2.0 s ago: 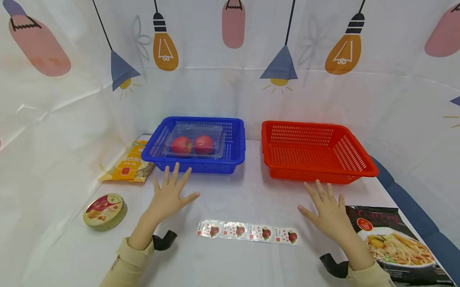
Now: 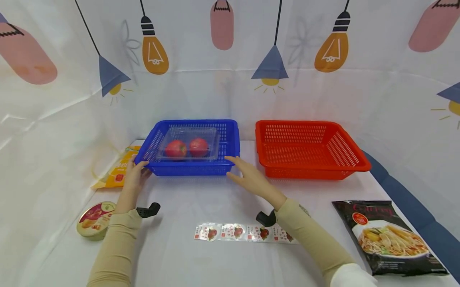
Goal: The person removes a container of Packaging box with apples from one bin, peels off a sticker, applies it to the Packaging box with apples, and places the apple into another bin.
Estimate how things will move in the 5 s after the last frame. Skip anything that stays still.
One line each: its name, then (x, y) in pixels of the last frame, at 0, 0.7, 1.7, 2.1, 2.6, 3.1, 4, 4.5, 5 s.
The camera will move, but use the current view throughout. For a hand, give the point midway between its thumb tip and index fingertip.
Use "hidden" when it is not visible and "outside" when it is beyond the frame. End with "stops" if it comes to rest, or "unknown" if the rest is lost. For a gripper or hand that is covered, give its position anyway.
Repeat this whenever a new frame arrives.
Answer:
clear plastic box with two apples: (188, 144) (188, 145) (189, 144) (191, 143) (191, 136) (194, 135) (211, 141) (224, 147) (237, 155)
right hand: (226, 166) (211, 143) (209, 144) (207, 145) (208, 139) (216, 136) (245, 145) (259, 153) (275, 163)

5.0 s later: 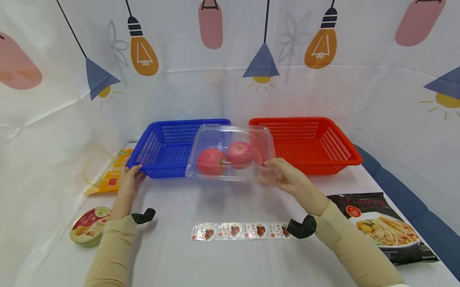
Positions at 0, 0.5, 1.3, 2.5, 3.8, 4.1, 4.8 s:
clear plastic box with two apples: (230, 154) (238, 164) (245, 184) (246, 194) stops
right hand: (267, 161) (279, 172) (286, 192) (283, 202) (283, 204) (283, 201) (288, 194)

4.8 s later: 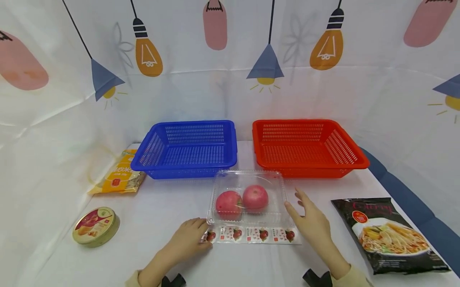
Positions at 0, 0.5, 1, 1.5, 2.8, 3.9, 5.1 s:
fruit label sticker: (209, 235) (209, 235) (210, 246) (211, 253) (218, 256) (227, 211) (248, 193)
strip of fruit stickers: (247, 235) (247, 235) (248, 242) (249, 246) (252, 245) (255, 243) (256, 244)
left hand: (210, 238) (211, 241) (213, 250) (214, 256) (217, 254) (221, 211) (244, 191)
right hand: (293, 198) (237, 246) (216, 258) (221, 245) (222, 252) (222, 249) (255, 195)

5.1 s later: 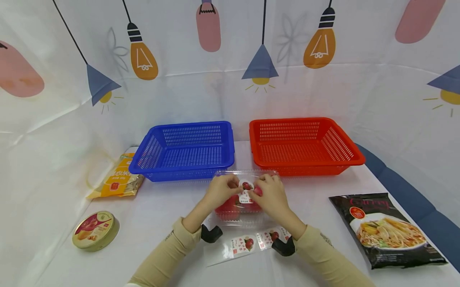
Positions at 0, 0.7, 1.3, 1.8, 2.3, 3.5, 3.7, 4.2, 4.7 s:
clear plastic box with two apples: (247, 199) (247, 199) (247, 199) (247, 199) (247, 199) (280, 169) (285, 161) (293, 146) (298, 138)
fruit label sticker: (246, 192) (246, 191) (246, 192) (246, 193) (246, 192) (278, 165) (283, 157) (290, 139) (295, 130)
left hand: (242, 191) (244, 189) (244, 191) (215, 190) (214, 202) (242, 183) (249, 174) (260, 154) (260, 144)
right hand: (253, 194) (250, 191) (251, 192) (284, 187) (283, 203) (325, 171) (331, 161) (338, 141) (339, 135)

